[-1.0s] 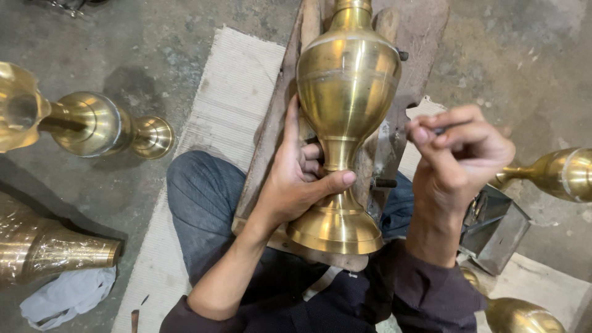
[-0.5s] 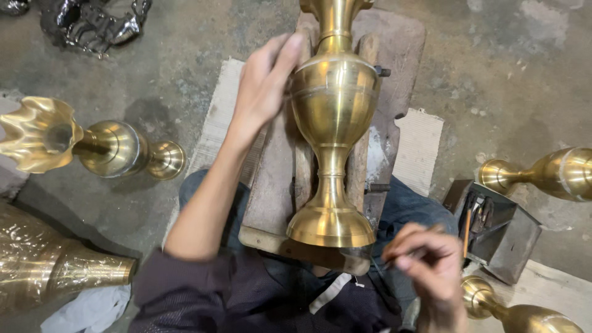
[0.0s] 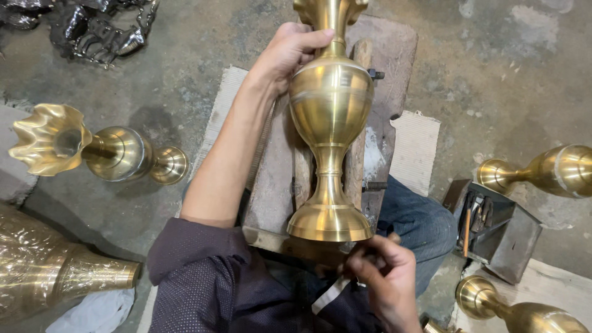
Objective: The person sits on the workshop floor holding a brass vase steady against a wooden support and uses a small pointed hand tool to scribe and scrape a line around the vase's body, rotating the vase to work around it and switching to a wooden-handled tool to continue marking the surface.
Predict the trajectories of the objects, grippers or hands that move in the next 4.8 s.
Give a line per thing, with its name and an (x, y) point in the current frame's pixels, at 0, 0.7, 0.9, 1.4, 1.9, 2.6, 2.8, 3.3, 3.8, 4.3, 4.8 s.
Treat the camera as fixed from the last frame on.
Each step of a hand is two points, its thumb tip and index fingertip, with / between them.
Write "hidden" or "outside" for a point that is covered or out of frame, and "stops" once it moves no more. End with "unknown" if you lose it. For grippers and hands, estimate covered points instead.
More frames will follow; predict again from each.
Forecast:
brass vase with fluted rim: (331, 104) (316, 131) (314, 140) (332, 176) (336, 180) (334, 183) (338, 181) stops
black metal dividers: hidden hidden hidden hidden hidden hidden (406, 276) (395, 280) (422, 260) (406, 264) (409, 263)
small dark scribing tool: (370, 260) hidden hidden hidden (419, 165) hidden hidden hidden hidden hidden hidden
left hand: (338, 26)/(340, 40) (290, 49)/(304, 47) (232, 123)/(233, 74) (340, 241)/(348, 242) (337, 234)/(338, 225) (350, 244)/(291, 162) (357, 236)/(296, 152) (358, 229)/(296, 153) (369, 223)/(330, 155) stops
right hand: (353, 261)/(351, 252) (389, 286)/(384, 284) (443, 212)/(449, 231) (368, 61)/(370, 41) (409, 159)/(417, 126) (395, 280)/(408, 264) (373, 290)/(394, 271) (393, 287)/(404, 278) (424, 280)/(440, 252) (397, 277)/(414, 255) (419, 270)/(432, 257)

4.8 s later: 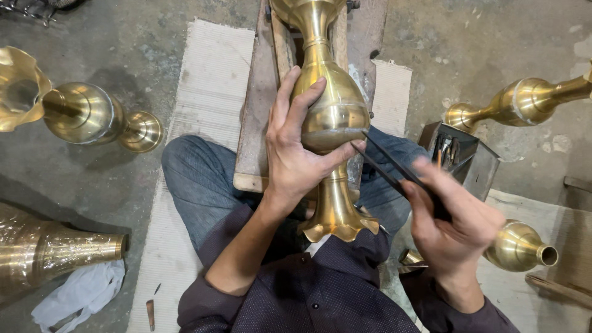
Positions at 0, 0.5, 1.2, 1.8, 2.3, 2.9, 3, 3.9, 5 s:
black metal dividers: (400, 174) (389, 175) (382, 166) (384, 146) (383, 147) (393, 138) (393, 139) (394, 134) (354, 127)
left hand: (361, 147)/(321, 77) (360, 147)/(322, 80) (363, 148)/(323, 80) (357, 145)/(323, 82) (361, 144)/(322, 81) (366, 134)/(324, 88) (366, 134)/(324, 88) (364, 135)/(323, 89) (357, 153)/(287, 87)
right hand: (409, 180)/(421, 163) (387, 185)/(397, 162) (384, 185)/(387, 159) (393, 164)/(386, 139) (398, 171)/(389, 137) (407, 165)/(402, 126) (409, 167)/(402, 125) (399, 156)/(401, 125) (400, 147)/(388, 119)

